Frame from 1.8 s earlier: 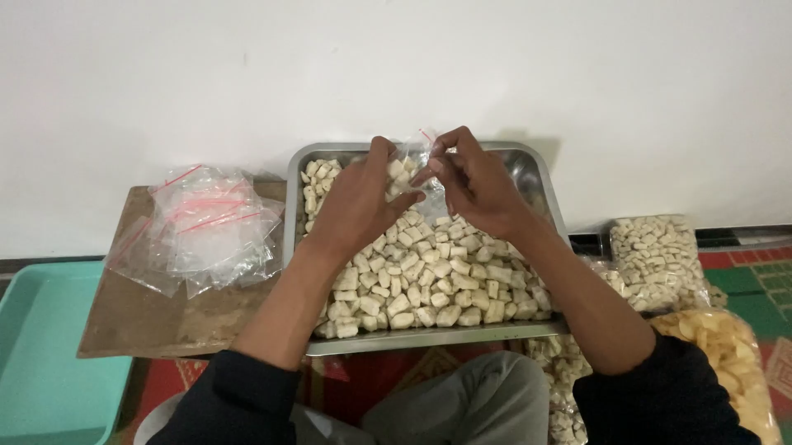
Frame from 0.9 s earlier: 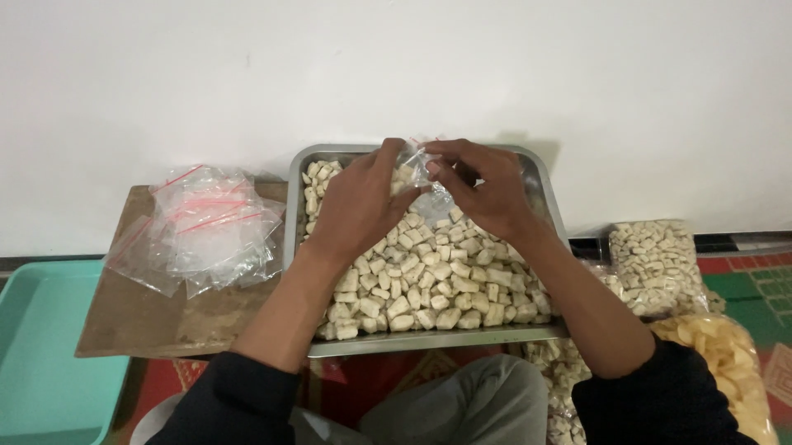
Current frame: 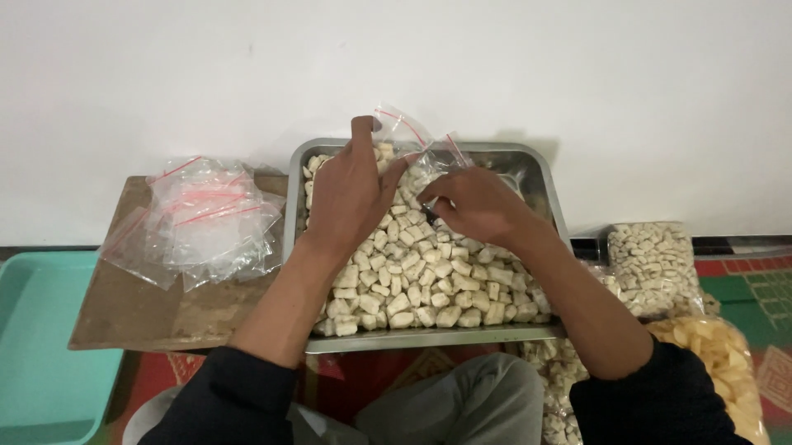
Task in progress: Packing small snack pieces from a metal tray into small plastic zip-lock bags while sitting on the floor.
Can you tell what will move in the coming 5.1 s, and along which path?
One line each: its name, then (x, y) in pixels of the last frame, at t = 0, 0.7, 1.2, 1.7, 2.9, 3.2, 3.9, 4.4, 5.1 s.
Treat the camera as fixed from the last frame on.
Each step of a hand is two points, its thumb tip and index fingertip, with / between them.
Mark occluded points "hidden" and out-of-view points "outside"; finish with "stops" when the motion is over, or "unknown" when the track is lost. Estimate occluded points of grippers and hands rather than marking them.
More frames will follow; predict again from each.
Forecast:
clear zip-lock bag with snack pieces: (395, 143) (396, 142) (398, 146) (411, 157) (416, 171) (418, 173) (413, 164) (412, 165) (407, 170)
pale snack piece: hidden hidden hidden hidden (421, 164) (425, 160) (435, 148) (428, 153) (412, 172)
left hand: (410, 158)/(375, 130) (412, 163)/(377, 130) (411, 166)/(382, 135) (411, 179)/(399, 141) (423, 193)/(413, 157) (427, 205)/(416, 166) (420, 190)/(406, 150) (416, 190)/(403, 154) (418, 193)/(404, 147)
right hand: (439, 206)/(427, 205) (436, 204)/(418, 205) (430, 218)/(412, 211) (424, 229)/(415, 225) (441, 167)/(437, 162) (433, 178)/(429, 176) (449, 151)/(447, 141) (442, 161)/(443, 150) (425, 177)/(426, 167)

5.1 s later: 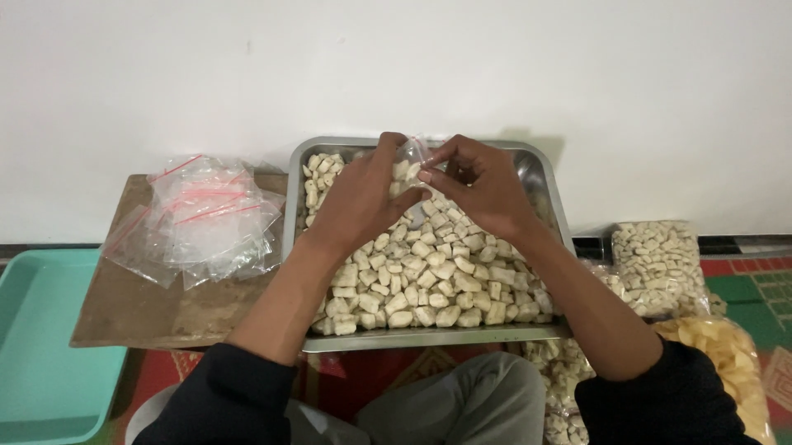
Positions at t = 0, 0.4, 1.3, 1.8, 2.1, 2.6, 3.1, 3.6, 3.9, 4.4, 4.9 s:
clear zip-lock bag with snack pieces: (408, 168) (408, 175) (411, 172) (413, 173) (414, 172) (415, 170) (415, 166) (423, 165) (425, 166) (420, 161) (429, 170)
left hand: (420, 191)/(405, 145) (426, 200)/(409, 141) (423, 202)/(412, 135) (429, 204)/(410, 136) (425, 208)/(412, 138) (431, 200)/(410, 141) (429, 197)/(409, 148) (413, 194)/(413, 147) (424, 196)/(411, 156) (429, 192)/(407, 153) (437, 201)/(424, 155)
right hand: (426, 175)/(428, 165) (412, 185)/(419, 182) (420, 186)/(431, 175) (426, 173)/(430, 173) (427, 174)/(432, 178) (428, 170)/(431, 166) (424, 168)/(431, 165) (461, 159)/(441, 157) (456, 149)/(436, 135) (436, 146)/(431, 147) (444, 161)/(429, 159)

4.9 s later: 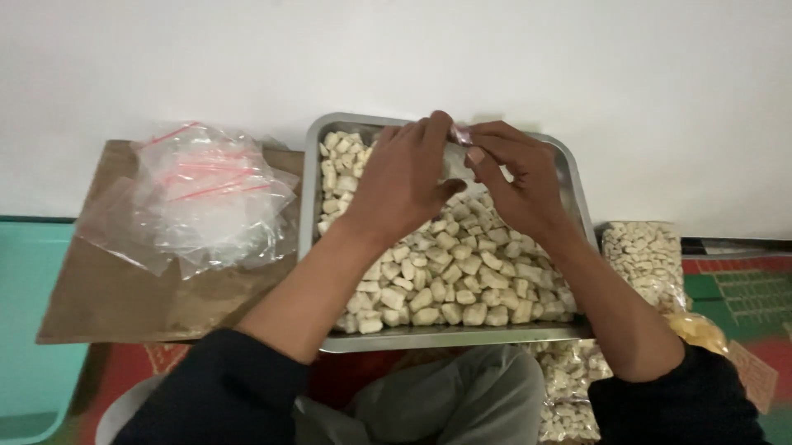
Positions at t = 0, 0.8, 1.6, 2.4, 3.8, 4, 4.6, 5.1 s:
clear zip-lock bag with snack pieces: (455, 155) (435, 132) (429, 134) (428, 136) (443, 163) (442, 168) (443, 162) (438, 149)
clear zip-lock bag with red strip: hidden (498, 164) (511, 131) (562, 127) stops
left hand: (458, 189)/(451, 137) (456, 162)/(422, 105) (450, 158)/(413, 108) (437, 164)/(411, 116) (451, 193)/(437, 152) (454, 195)/(439, 162) (456, 197)/(449, 151) (447, 173)/(431, 143)
right hand: (475, 145)/(456, 142) (483, 145)/(485, 135) (486, 162)/(490, 154) (464, 201)/(455, 191) (459, 161)/(460, 159) (448, 164)/(445, 164) (452, 162)/(452, 166) (464, 144)/(460, 135)

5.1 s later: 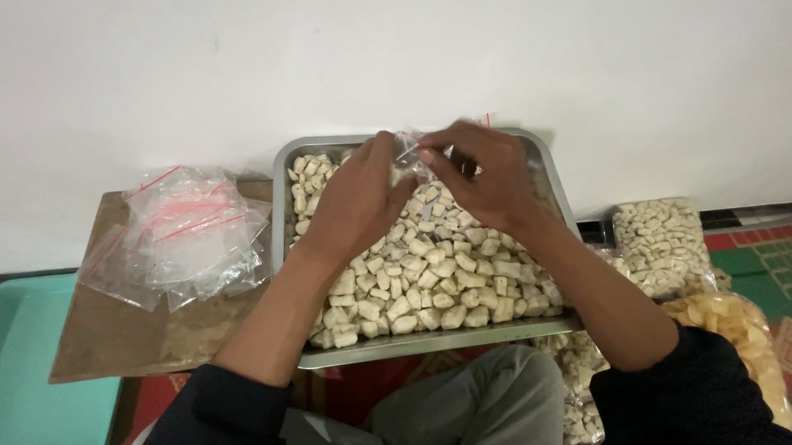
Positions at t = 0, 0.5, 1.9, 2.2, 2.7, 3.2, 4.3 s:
left hand: (416, 183)/(398, 155) (416, 173)/(384, 140) (418, 195)/(400, 156) (419, 199)/(405, 158) (418, 197)/(399, 157) (418, 192)/(396, 160) (413, 180)/(390, 139)
right hand: (428, 152)/(423, 144) (434, 210)/(422, 205) (426, 168)/(421, 157) (427, 172)/(429, 160) (414, 177)/(422, 165) (420, 167)/(425, 169) (426, 198)/(432, 189)

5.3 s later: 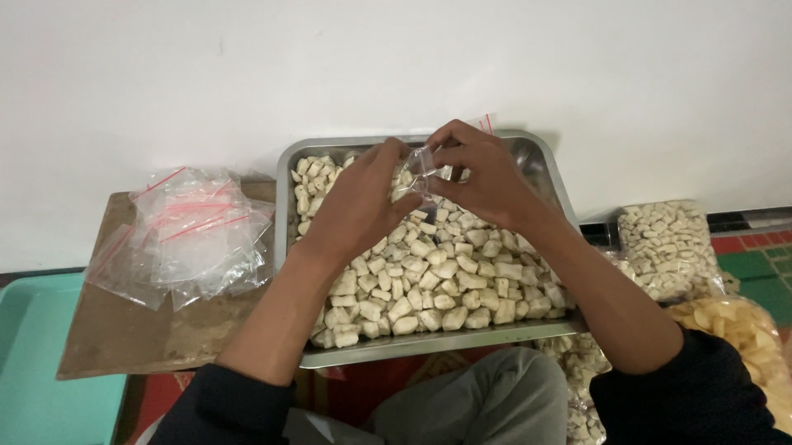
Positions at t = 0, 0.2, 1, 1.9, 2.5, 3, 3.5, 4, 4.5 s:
clear zip-lock bag with snack pieces: (411, 173) (410, 173) (408, 167) (409, 172) (406, 170) (403, 175) (401, 176) (401, 166) (384, 153)
left hand: (419, 201)/(407, 155) (420, 200)/(407, 157) (422, 203)/(404, 150) (424, 206)/(407, 145) (429, 196)/(402, 148) (425, 196)/(397, 164) (426, 199)/(403, 162) (427, 186)/(398, 154) (406, 168)/(372, 145)
right hand: (425, 181)/(432, 175) (419, 181)/(433, 176) (410, 180)/(413, 180) (409, 180)/(422, 175) (419, 165)/(420, 157) (411, 183)/(414, 179) (408, 187)/(404, 184) (423, 165)/(420, 156) (426, 197)/(405, 194)

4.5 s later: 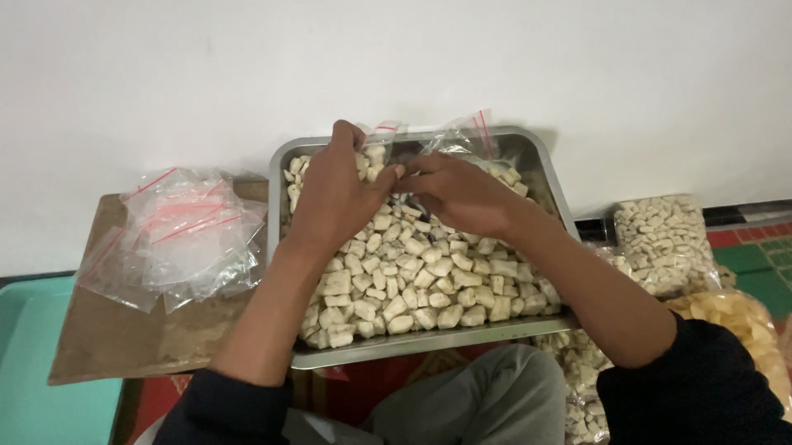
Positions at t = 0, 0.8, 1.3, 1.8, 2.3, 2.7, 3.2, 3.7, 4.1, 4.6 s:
clear zip-lock bag with snack pieces: (375, 152) (387, 161) (388, 164) (391, 168) (390, 177) (395, 172) (392, 173) stops
pale snack piece: hidden (414, 166) (419, 134) (406, 153) (395, 172) hidden hidden hidden hidden hidden
left hand: (398, 167)/(363, 144) (403, 176)/(379, 145) (405, 180)/(381, 148) (410, 188)/(386, 155) (416, 195)/(395, 160) (414, 197)/(388, 162) stops
right hand: (419, 195)/(398, 193) (427, 173)/(424, 169) (428, 140)/(429, 121) (418, 153)/(425, 144) (399, 175)/(398, 156) (413, 153)/(414, 150) (416, 168)/(408, 156) (410, 172)/(407, 154) (408, 169)/(404, 154) (406, 164)/(403, 156)

